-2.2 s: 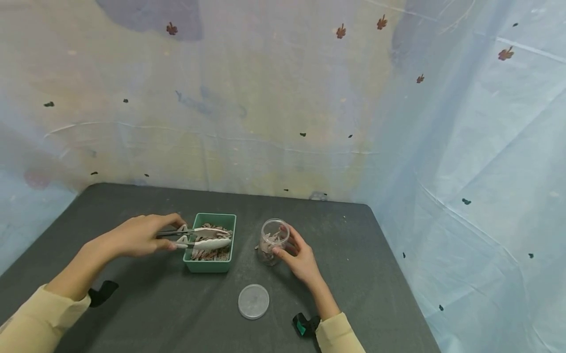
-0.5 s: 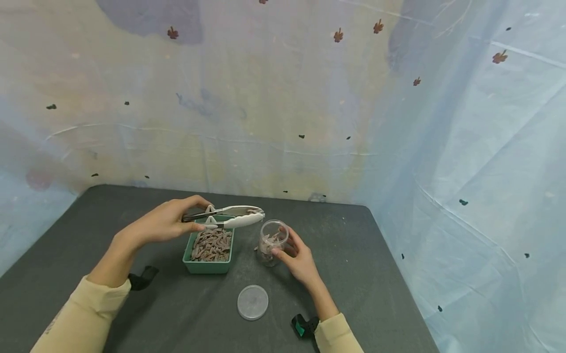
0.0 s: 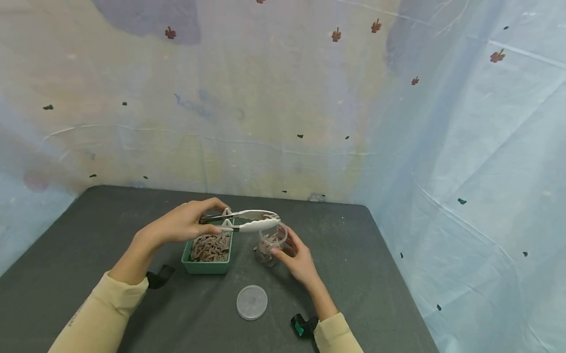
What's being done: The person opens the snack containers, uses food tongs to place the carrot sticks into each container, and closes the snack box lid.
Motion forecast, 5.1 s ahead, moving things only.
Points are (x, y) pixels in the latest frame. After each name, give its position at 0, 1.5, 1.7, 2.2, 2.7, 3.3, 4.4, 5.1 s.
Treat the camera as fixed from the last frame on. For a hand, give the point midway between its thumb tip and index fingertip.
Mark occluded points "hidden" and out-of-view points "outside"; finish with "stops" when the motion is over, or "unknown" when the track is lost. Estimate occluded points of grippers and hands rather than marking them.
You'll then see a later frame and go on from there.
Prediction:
metal tongs with white tips: (225, 222) (230, 226) (224, 224) (202, 224) (184, 227) (181, 231) (189, 235) (186, 239)
left hand: (221, 223) (225, 227) (219, 226) (198, 225) (180, 229) (181, 229) (187, 233) (187, 239)

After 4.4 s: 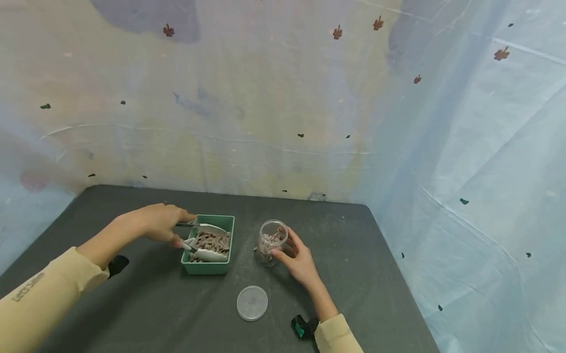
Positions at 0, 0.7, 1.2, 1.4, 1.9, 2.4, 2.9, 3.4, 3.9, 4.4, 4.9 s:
metal tongs with white tips: (188, 235) (186, 240) (186, 238) (184, 238) (182, 239) (180, 237) (176, 230) (177, 222) (194, 216) (215, 217) (228, 223)
bunch of brownish carrot sticks: hidden hidden hidden hidden (213, 241) (215, 236) (217, 228) (220, 218) (239, 210) (260, 213) (271, 222)
left hand: (187, 233) (186, 240) (186, 239) (185, 238) (181, 238) (178, 236) (173, 231) (174, 223) (190, 217) (212, 218) (226, 224)

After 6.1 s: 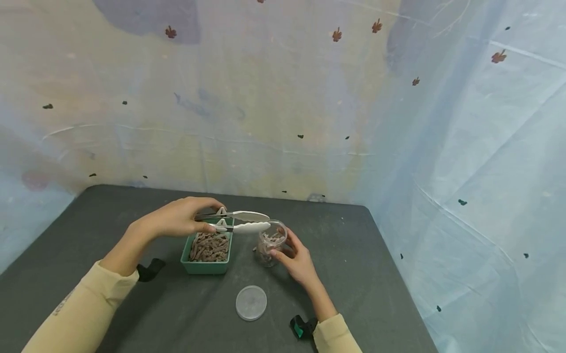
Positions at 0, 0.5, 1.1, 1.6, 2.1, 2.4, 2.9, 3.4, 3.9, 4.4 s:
metal tongs with white tips: (219, 222) (196, 222) (179, 230) (187, 233) (188, 236) (188, 237) (185, 237) (184, 237) (182, 238) (178, 238)
left hand: (217, 221) (193, 222) (178, 229) (186, 232) (188, 234) (187, 238) (186, 238) (184, 238) (180, 239) (176, 240)

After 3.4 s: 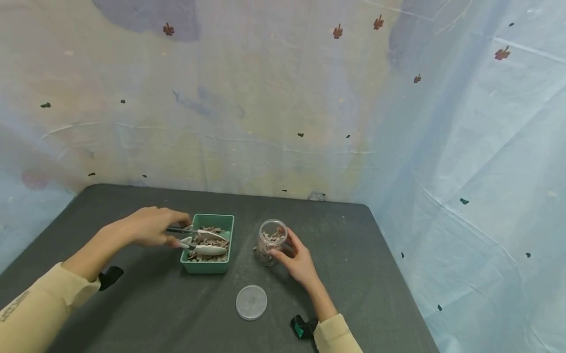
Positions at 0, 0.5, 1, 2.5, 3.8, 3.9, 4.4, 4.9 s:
metal tongs with white tips: (184, 237) (181, 238) (178, 239) (173, 232) (201, 219) (205, 219) (222, 222) (231, 224)
bunch of brownish carrot sticks: hidden (213, 241) (214, 238) (220, 224) (250, 212) (255, 211) (270, 218) (275, 225)
left hand: (184, 238) (180, 239) (176, 240) (169, 232) (197, 217) (200, 217) (218, 222) (227, 225)

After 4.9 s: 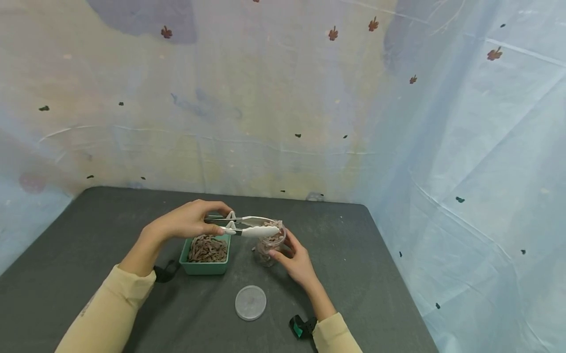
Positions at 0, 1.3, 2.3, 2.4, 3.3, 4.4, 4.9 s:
metal tongs with white tips: (229, 225) (228, 221) (183, 210) (175, 209) (146, 229) (147, 245) (146, 245)
left hand: (226, 225) (225, 221) (180, 209) (173, 207) (140, 224) (140, 242) (139, 243)

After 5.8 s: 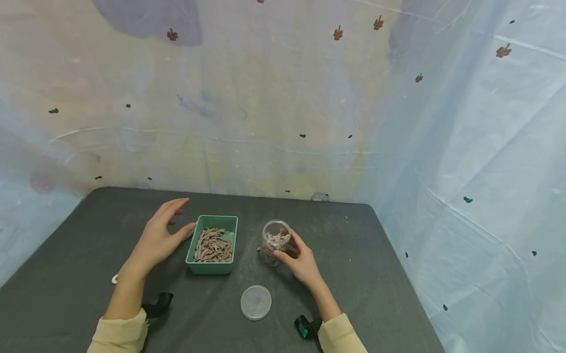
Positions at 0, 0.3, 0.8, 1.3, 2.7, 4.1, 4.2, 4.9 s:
round translucent lid: (256, 302) (256, 302) (256, 302) (256, 302) (256, 297) (269, 223) (271, 223) (276, 231)
left hand: (187, 213) (214, 221) (254, 257) (262, 297) (255, 301) (269, 224) (272, 225) (278, 232)

